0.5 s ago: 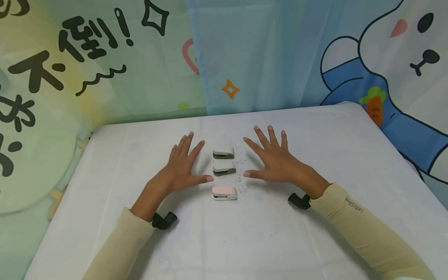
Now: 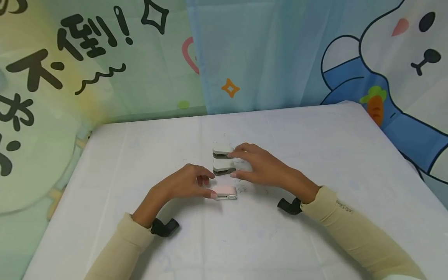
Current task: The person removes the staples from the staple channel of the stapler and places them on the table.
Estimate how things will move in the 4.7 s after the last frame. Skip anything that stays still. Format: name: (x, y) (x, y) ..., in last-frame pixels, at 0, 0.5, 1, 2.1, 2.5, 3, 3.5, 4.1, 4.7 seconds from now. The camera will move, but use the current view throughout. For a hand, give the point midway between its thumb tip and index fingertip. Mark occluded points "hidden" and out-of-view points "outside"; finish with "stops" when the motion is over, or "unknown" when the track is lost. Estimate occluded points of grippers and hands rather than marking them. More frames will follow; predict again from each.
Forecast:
pink mini stapler: (225, 192) (223, 192) (224, 187) (228, 184) (235, 185) stops
silver strip of staples: hidden hidden hidden (250, 217) (250, 217) (250, 217) (251, 216) (248, 215) (244, 193)
right hand: (239, 166) (229, 188) (234, 184) (239, 179) (259, 180) (248, 194) (259, 215) (258, 213) (255, 193)

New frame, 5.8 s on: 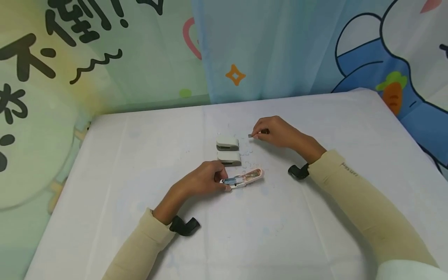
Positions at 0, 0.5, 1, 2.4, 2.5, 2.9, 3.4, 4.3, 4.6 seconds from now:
pink mini stapler: (243, 179) (244, 179) (243, 180) (270, 155) (276, 152) (291, 138) (300, 134) stops
left hand: (236, 184) (237, 184) (237, 184) (265, 161) (270, 158) (283, 143) (291, 138) (288, 139) (264, 140)
right hand: (262, 137) (260, 136) (268, 132) (294, 151) (297, 146) (312, 131) (322, 127) (296, 127) (269, 140)

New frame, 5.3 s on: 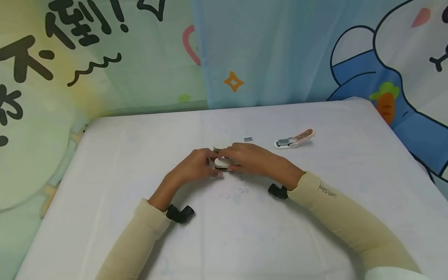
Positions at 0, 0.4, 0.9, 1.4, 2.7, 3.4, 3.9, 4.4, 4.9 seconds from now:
right hand: (233, 163) (230, 168) (235, 163) (242, 163) (238, 168) (235, 168) (234, 165) stops

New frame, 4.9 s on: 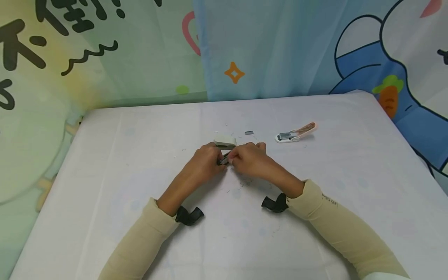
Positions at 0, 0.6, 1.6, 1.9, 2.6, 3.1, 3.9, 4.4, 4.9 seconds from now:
white and gray mini stapler: (225, 159) (222, 160) (227, 158) (231, 156) (231, 158) (231, 158) (239, 161) (268, 156) (291, 151)
silver strip of staples: (225, 159) (222, 155) (230, 154) (241, 143) (245, 139) (251, 139) stops
left hand: (232, 165) (230, 165) (231, 165) (230, 164) (229, 165) (229, 165) (236, 167) (262, 163) (283, 158)
right hand: (238, 158) (232, 157) (242, 152) (252, 144) (258, 138) (264, 137) (259, 156) (285, 152) (308, 147)

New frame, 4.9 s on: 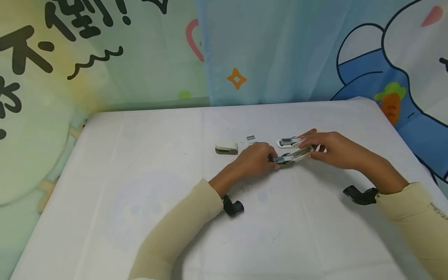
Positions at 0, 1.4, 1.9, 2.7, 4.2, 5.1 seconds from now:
white and gray mini stapler: (227, 148) (227, 148) (226, 146) (228, 161) stops
left hand: (285, 163) (232, 143) (234, 150) (235, 167) stops
right hand: (310, 152) (240, 142) (233, 148) (237, 163) (245, 165) (244, 168)

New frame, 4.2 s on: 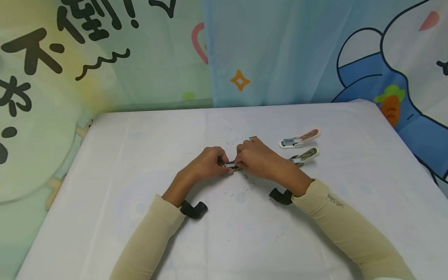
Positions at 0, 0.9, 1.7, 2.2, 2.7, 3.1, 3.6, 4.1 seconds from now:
white and gray mini stapler: (231, 164) (232, 162) (230, 162) (231, 162) (234, 161) (232, 155) (232, 157) (237, 161)
silver strip of staples: hidden hidden (230, 161) (229, 162) (235, 158) (248, 151) (253, 150) (255, 150)
left hand: (238, 167) (238, 168) (238, 166) (238, 166) (236, 165) (228, 161) (225, 161) (231, 164)
right hand: (248, 164) (247, 167) (241, 158) (241, 161) (245, 158) (258, 151) (263, 149) (264, 149)

